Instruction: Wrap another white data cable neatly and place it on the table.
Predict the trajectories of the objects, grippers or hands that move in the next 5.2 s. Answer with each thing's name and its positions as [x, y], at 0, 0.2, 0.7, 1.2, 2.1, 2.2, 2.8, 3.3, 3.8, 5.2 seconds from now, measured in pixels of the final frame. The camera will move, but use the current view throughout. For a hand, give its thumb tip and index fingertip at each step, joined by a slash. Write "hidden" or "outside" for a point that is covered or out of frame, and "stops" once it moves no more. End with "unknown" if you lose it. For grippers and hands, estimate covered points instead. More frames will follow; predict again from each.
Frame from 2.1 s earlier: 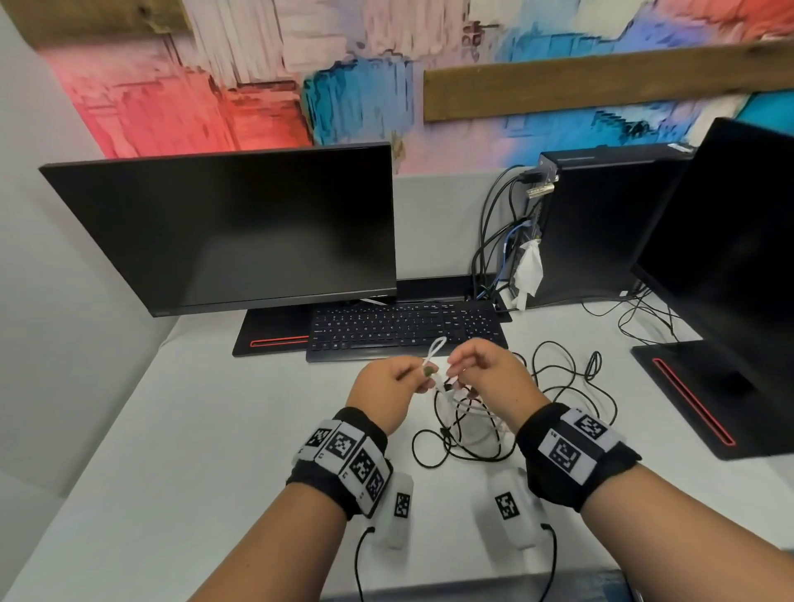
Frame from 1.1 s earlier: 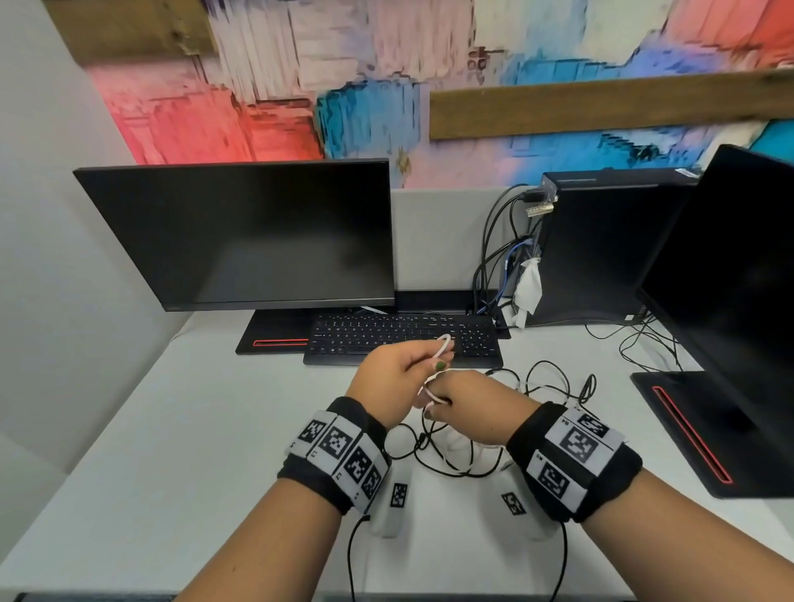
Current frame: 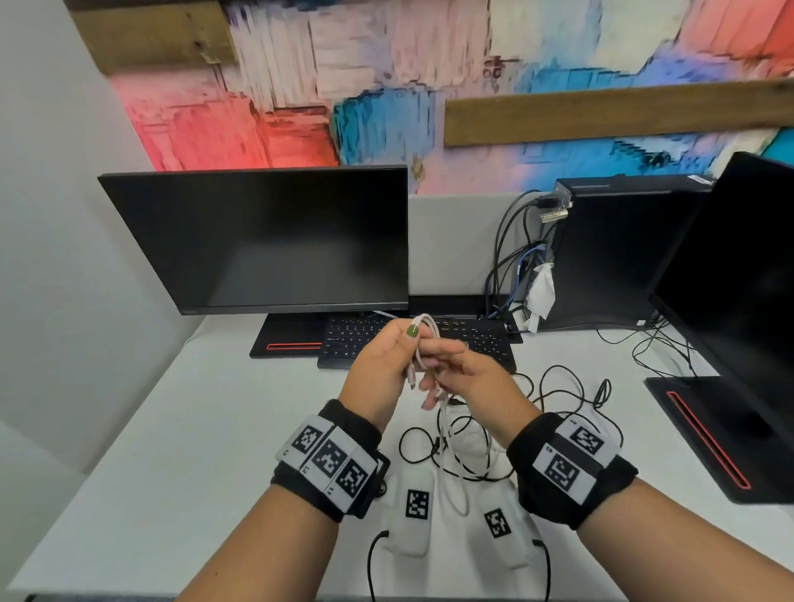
white data cable: [424, 348] [416, 364] [414, 367] [449, 366] [399, 332] [406, 338] [407, 342] [423, 359] [429, 347] [413, 350]
left hand: [419, 322]/[432, 338] [409, 327]/[424, 336] [406, 347]/[417, 355] [433, 364]/[454, 379] [386, 313]/[409, 329] [394, 315]/[417, 333] [406, 337]/[422, 342] [412, 347]/[415, 367] [420, 342]/[432, 354] [403, 332]/[407, 352]
right hand: [436, 366]/[411, 354] [412, 409]/[397, 391] [434, 364]/[411, 377] [443, 334]/[428, 356] [426, 354]/[440, 298] [427, 345]/[443, 278] [397, 389]/[398, 402] [419, 366]/[425, 371] [439, 330]/[417, 318] [450, 327]/[444, 353]

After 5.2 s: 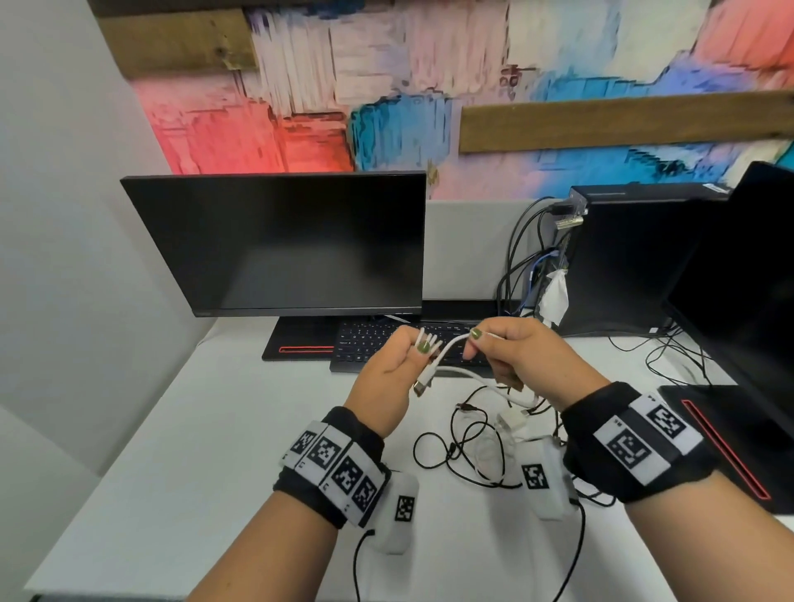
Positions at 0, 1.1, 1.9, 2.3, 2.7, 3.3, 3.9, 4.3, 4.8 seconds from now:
white data cable: [437, 355] [420, 352] [413, 312] [421, 339] [451, 349] [451, 360] [439, 341] [455, 351] [442, 345]
left hand: [428, 337]/[431, 357] [406, 335]/[412, 353] [411, 309]/[429, 313] [416, 327]/[423, 346] [437, 335]/[448, 367] [438, 327]/[455, 338] [426, 323]/[439, 308] [443, 334]/[460, 313] [429, 328]/[447, 312]
right hand: [474, 333]/[468, 359] [459, 344]/[435, 341] [423, 405]/[394, 384] [438, 360]/[421, 369] [459, 337]/[441, 312] [457, 322]/[434, 314] [466, 320]/[446, 312] [468, 307]/[453, 313] [441, 355]/[428, 332]

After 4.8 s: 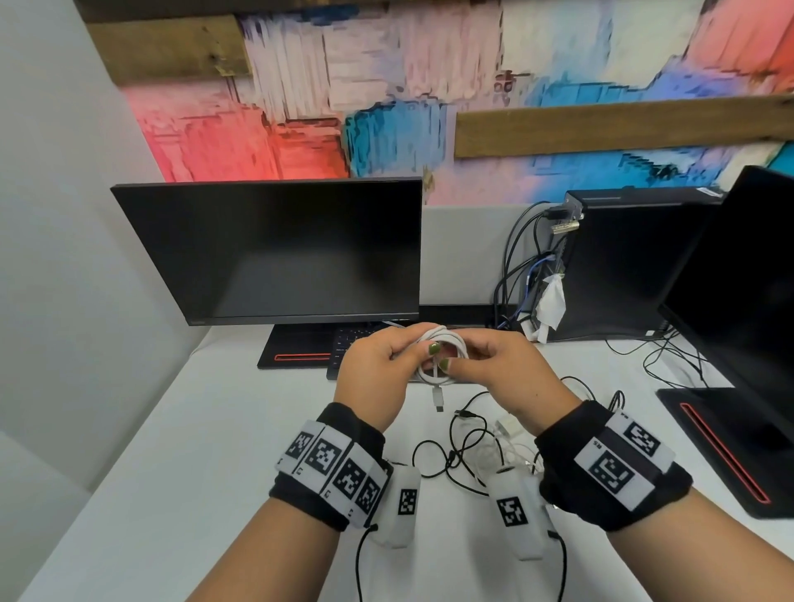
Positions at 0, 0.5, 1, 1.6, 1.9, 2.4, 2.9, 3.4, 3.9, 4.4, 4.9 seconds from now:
white data cable: [442, 355] [445, 354] [452, 351] [442, 345] [437, 350] [457, 365] [439, 355] [433, 359] [441, 370] [415, 407] [351, 466]
left hand: [428, 338]/[446, 322] [432, 337]/[447, 316] [439, 329]/[452, 313] [426, 338]/[442, 318] [420, 338]/[440, 321] [447, 352]/[464, 334] [423, 338]/[442, 321] [425, 340]/[436, 323] [415, 337]/[436, 332] [402, 393]/[410, 386] [337, 452]/[342, 453]
right hand: [441, 365]/[427, 342] [448, 370]/[431, 338] [456, 350]/[430, 316] [439, 351]/[449, 345] [450, 369]/[441, 354] [462, 382]/[450, 361] [452, 364]/[443, 347] [454, 357]/[437, 367] [462, 353]/[455, 367] [445, 370]/[437, 390] [433, 454]/[423, 458]

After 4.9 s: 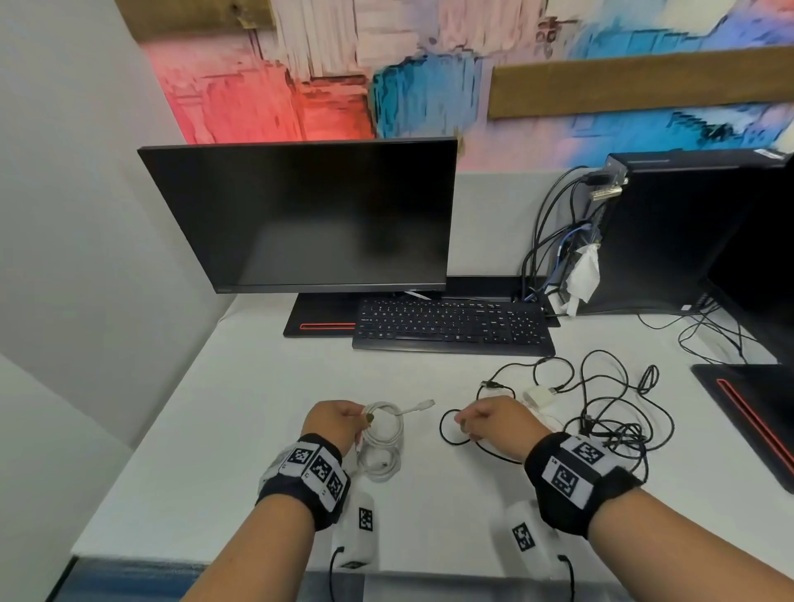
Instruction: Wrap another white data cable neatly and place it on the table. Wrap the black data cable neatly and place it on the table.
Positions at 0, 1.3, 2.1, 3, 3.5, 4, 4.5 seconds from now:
white data cable: [382, 431] [410, 423] hidden hidden hidden hidden hidden
black data cable: [471, 422] [487, 409] [492, 370] [557, 432] [548, 426] [535, 391] [581, 397]
left hand: [368, 417]/[373, 419] [406, 410]/[411, 396] [474, 341]/[480, 339] [507, 358]/[512, 367] [477, 329]/[489, 343] [507, 321]/[515, 324] [505, 328]/[527, 338]
right hand: [464, 422]/[454, 425] [513, 428]/[494, 428] [532, 362]/[521, 375] [536, 396]/[526, 398] [537, 384]/[519, 371] [511, 411]/[496, 406] [561, 337]/[544, 355]

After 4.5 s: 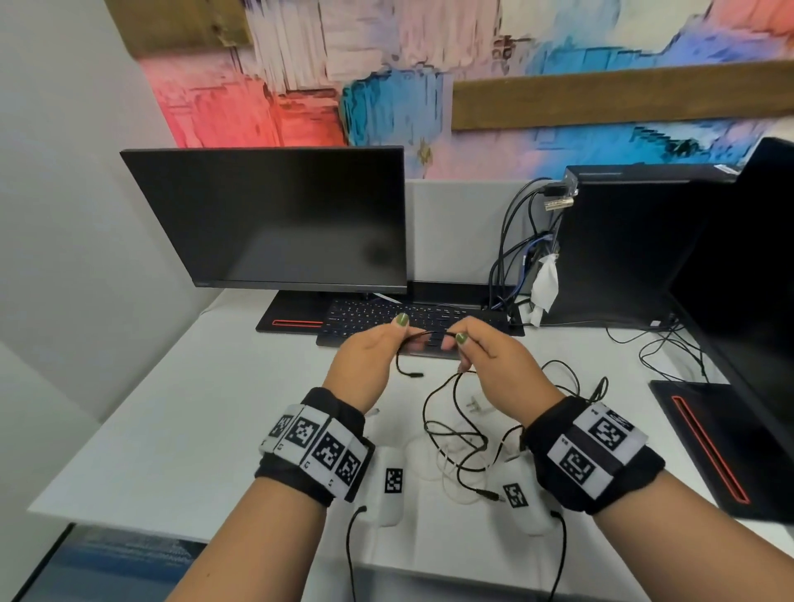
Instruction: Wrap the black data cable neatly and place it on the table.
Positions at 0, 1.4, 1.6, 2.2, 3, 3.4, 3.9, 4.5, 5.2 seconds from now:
black data cable: [449, 385] [410, 394] [418, 374] [455, 357] [416, 364] [438, 371] [436, 366] [426, 371] [432, 357]
left hand: [405, 321]/[429, 333] [413, 324]/[424, 305] [408, 337]/[423, 327] [427, 335]/[440, 358] [410, 313]/[428, 328] [416, 349]/[418, 376] [409, 337]/[414, 371] [413, 340]/[418, 372] [396, 345]/[409, 373]
right hand: [463, 334]/[442, 349] [401, 399]/[387, 406] [405, 379]/[404, 397] [448, 323]/[442, 323] [419, 398]/[410, 398] [424, 376]/[418, 378] [473, 356]/[453, 331] [445, 331]/[419, 329] [435, 355]/[427, 335]

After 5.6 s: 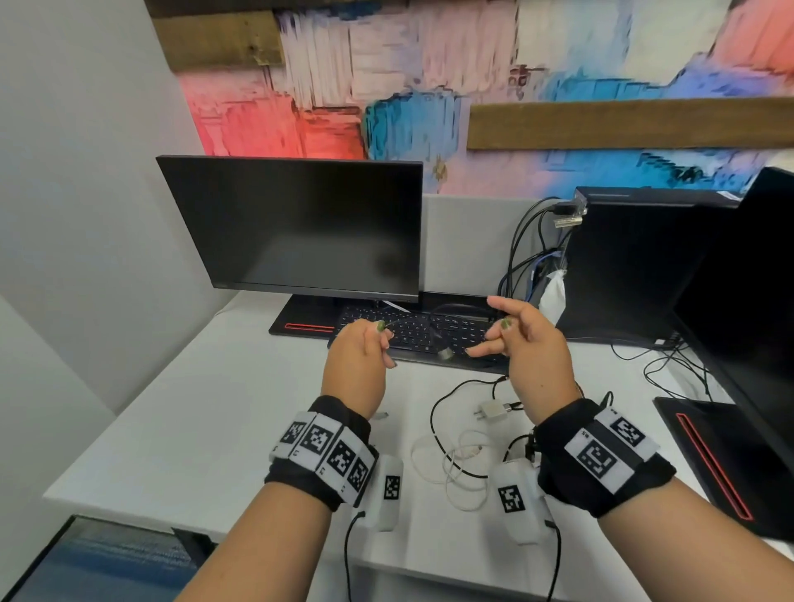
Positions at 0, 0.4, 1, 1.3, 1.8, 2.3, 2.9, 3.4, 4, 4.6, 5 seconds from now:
black data cable: [437, 329] [414, 365] [423, 378] [424, 349] [433, 356] [455, 338] [413, 331] [414, 328] [423, 337] [435, 356] [435, 370]
left hand: [363, 329]/[381, 347] [371, 331]/[387, 351] [422, 340]/[442, 358] [409, 310]/[433, 322] [417, 338]/[428, 361] [437, 327]/[447, 353] [398, 311]/[414, 325] [393, 316]/[414, 337] [403, 323]/[416, 346] [413, 339]/[428, 365] [410, 353]/[425, 375]
right hand: [512, 324]/[489, 301] [477, 342]/[467, 325] [432, 363]/[411, 315] [431, 370]/[409, 360] [422, 361]/[432, 370] [465, 328]/[437, 316] [420, 385]/[399, 360] [440, 362]/[429, 361] [413, 372]/[412, 386] [432, 359]/[432, 343] [441, 377]/[427, 362]

